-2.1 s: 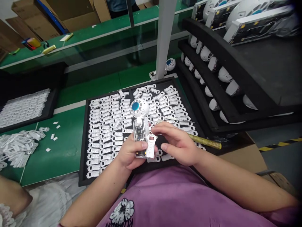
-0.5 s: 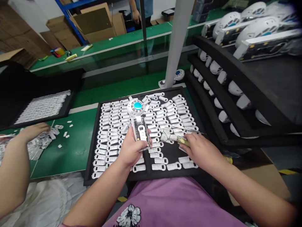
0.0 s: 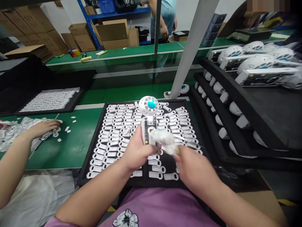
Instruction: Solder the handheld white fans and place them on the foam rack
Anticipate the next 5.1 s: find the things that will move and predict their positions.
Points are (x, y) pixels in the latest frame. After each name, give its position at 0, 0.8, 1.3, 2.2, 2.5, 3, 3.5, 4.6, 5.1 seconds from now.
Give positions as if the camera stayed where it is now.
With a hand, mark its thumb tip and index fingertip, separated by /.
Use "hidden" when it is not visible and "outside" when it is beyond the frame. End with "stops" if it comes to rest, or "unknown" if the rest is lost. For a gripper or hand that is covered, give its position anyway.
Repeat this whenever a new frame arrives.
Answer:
white handheld fan: (149, 120) (148, 123) (156, 110) (172, 86) stops
white handheld fan: hidden hidden hidden outside (228, 6) (139, 131) (138, 134) (163, 137) (153, 131)
cloth-wrapped hammer with yellow handle: (176, 150) (173, 153) (183, 154) (182, 152) (185, 154) (187, 157) (187, 157) (187, 157) (182, 155)
white plastic cover plate: hidden hidden hidden hidden hidden hidden (168, 172) (168, 152) (154, 143)
left hand: (157, 147)/(151, 130) (145, 131)/(151, 129) unknown
right hand: (181, 155)/(177, 153) (177, 161)/(173, 160) (179, 155)/(181, 154) (181, 156)/(179, 152) (181, 162)/(179, 162) (175, 169)/(171, 165) (171, 169)/(169, 166) (167, 152)/(170, 147) (177, 156)/(179, 148)

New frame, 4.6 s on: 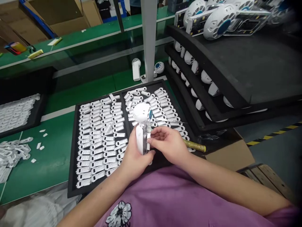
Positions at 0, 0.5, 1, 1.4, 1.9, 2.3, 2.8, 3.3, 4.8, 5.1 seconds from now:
white handheld fan: (143, 127) (131, 124) (127, 116) (130, 119) (127, 121) (127, 121) (128, 126) (138, 127) (145, 134) (145, 136)
cloth-wrapped hammer with yellow handle: (185, 143) (167, 137) (155, 141) (159, 135) (166, 134) (171, 134) (169, 135) (172, 138) stops
white plastic cover plate: (149, 140) (135, 135) (130, 128) (133, 135) (130, 134) (130, 131) (131, 138) (137, 137) (149, 144) (149, 146)
thin metal pry tool: (176, 122) (176, 122) (176, 122) (176, 122) (176, 122) (176, 122) (166, 119) (156, 115) (156, 146) hidden
left hand: (154, 150)/(140, 125) (142, 144)/(136, 129) (138, 141)/(132, 125) (140, 148)/(134, 125) (118, 127)/(130, 125) (140, 137)/(134, 125) (131, 124)/(136, 127) (147, 142)/(141, 138) (149, 150)/(148, 147) (148, 151)/(148, 149)
right hand: (147, 140)/(151, 135) (162, 139)/(163, 131) (163, 146)/(160, 147) (162, 145)/(159, 144) unknown

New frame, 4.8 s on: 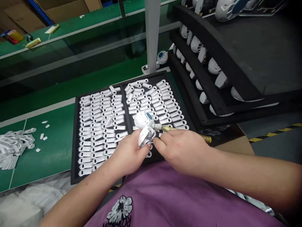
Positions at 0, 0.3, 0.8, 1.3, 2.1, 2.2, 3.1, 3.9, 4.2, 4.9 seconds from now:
white handheld fan: (145, 127) (145, 129) (142, 128) (142, 131) (146, 134) (146, 134) (147, 136) (142, 132) (127, 133) (107, 119)
cloth-wrapped hammer with yellow handle: (174, 130) (174, 130) (174, 130) (174, 130) (174, 130) (174, 130) (174, 130) (174, 130) (174, 130) (156, 136)
white plastic cover plate: (149, 137) (148, 139) (146, 139) (147, 140) (149, 144) (149, 144) (151, 146) (143, 145) (135, 141) (121, 121)
thin metal pry tool: (156, 139) hidden hidden hidden hidden hidden hidden (152, 144) (165, 113) (171, 118)
left hand: (149, 143)/(147, 140) (148, 144)/(147, 142) (146, 144)/(147, 140) (146, 145)/(147, 142) (147, 150)/(147, 148) (148, 150)/(148, 148) (148, 152)/(150, 150) (146, 150)/(146, 147) (141, 152)/(140, 135) (105, 114)/(119, 110)
right hand: (164, 146)/(163, 148) (161, 147)/(160, 149) (160, 142)/(158, 144) (161, 147)/(160, 149) (166, 153)/(162, 157) (166, 153)/(163, 157) (168, 156)/(164, 160) (161, 144)/(160, 144) (168, 120)/(165, 113) (162, 137)/(161, 139)

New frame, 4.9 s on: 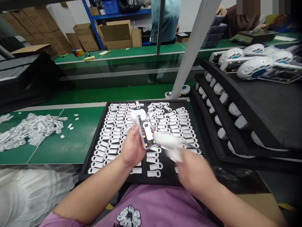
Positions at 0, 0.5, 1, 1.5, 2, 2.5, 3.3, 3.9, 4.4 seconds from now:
white handheld fan: (144, 127) (145, 123) (147, 99) (149, 84) stops
white handheld fan: hidden hidden hidden outside outside (179, 159) (139, 132) (161, 136) (160, 135)
cloth-wrapped hammer with yellow handle: (176, 153) (169, 153) (176, 149) (198, 161) stops
white plastic cover plate: hidden hidden hidden hidden hidden hidden (158, 157) (165, 151) (164, 148)
left hand: (140, 122)/(148, 122) (148, 133)/(149, 126) unknown
right hand: (180, 157)/(178, 160) (174, 158)/(173, 160) (175, 151)/(179, 151) outside outside unknown

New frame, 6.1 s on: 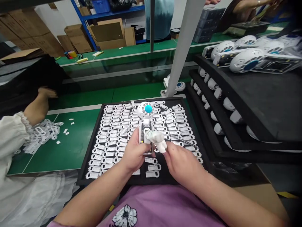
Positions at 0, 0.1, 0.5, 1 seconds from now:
cloth-wrapped hammer with yellow handle: (163, 146) (195, 158) (201, 181) (163, 154)
white plastic cover plate: (147, 135) (149, 142) (149, 143) (148, 134)
left hand: (155, 147)/(150, 133) (156, 150)/(152, 134) (157, 152)/(152, 133) (133, 128)/(147, 129)
right hand: (171, 153)/(167, 154) (173, 154)/(168, 152) (170, 158)/(166, 157) (167, 163)/(167, 166)

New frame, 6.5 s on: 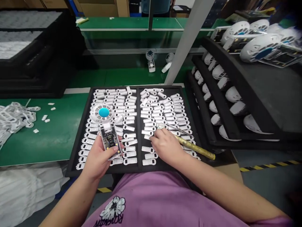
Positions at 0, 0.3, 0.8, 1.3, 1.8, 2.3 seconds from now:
white handheld fan: (107, 129) (115, 126) (135, 120) (158, 121) (148, 113) (152, 106)
cloth-wrapped hammer with yellow handle: (185, 143) (185, 143) (185, 143) (185, 143) (180, 138) (200, 137)
white plastic cover plate: (148, 137) (149, 141) (151, 141) (162, 137) (150, 126) (154, 120)
left hand: (120, 144)/(113, 135) (127, 148)/(120, 134) (145, 144)/(134, 119) (166, 150)/(156, 120) (156, 136)/(151, 122) (161, 130)/(154, 113)
right hand: (155, 140)/(153, 142) (154, 143)/(153, 144) (157, 143)/(149, 138) (162, 141)/(165, 133) (173, 140)/(176, 135) (191, 143)/(183, 143)

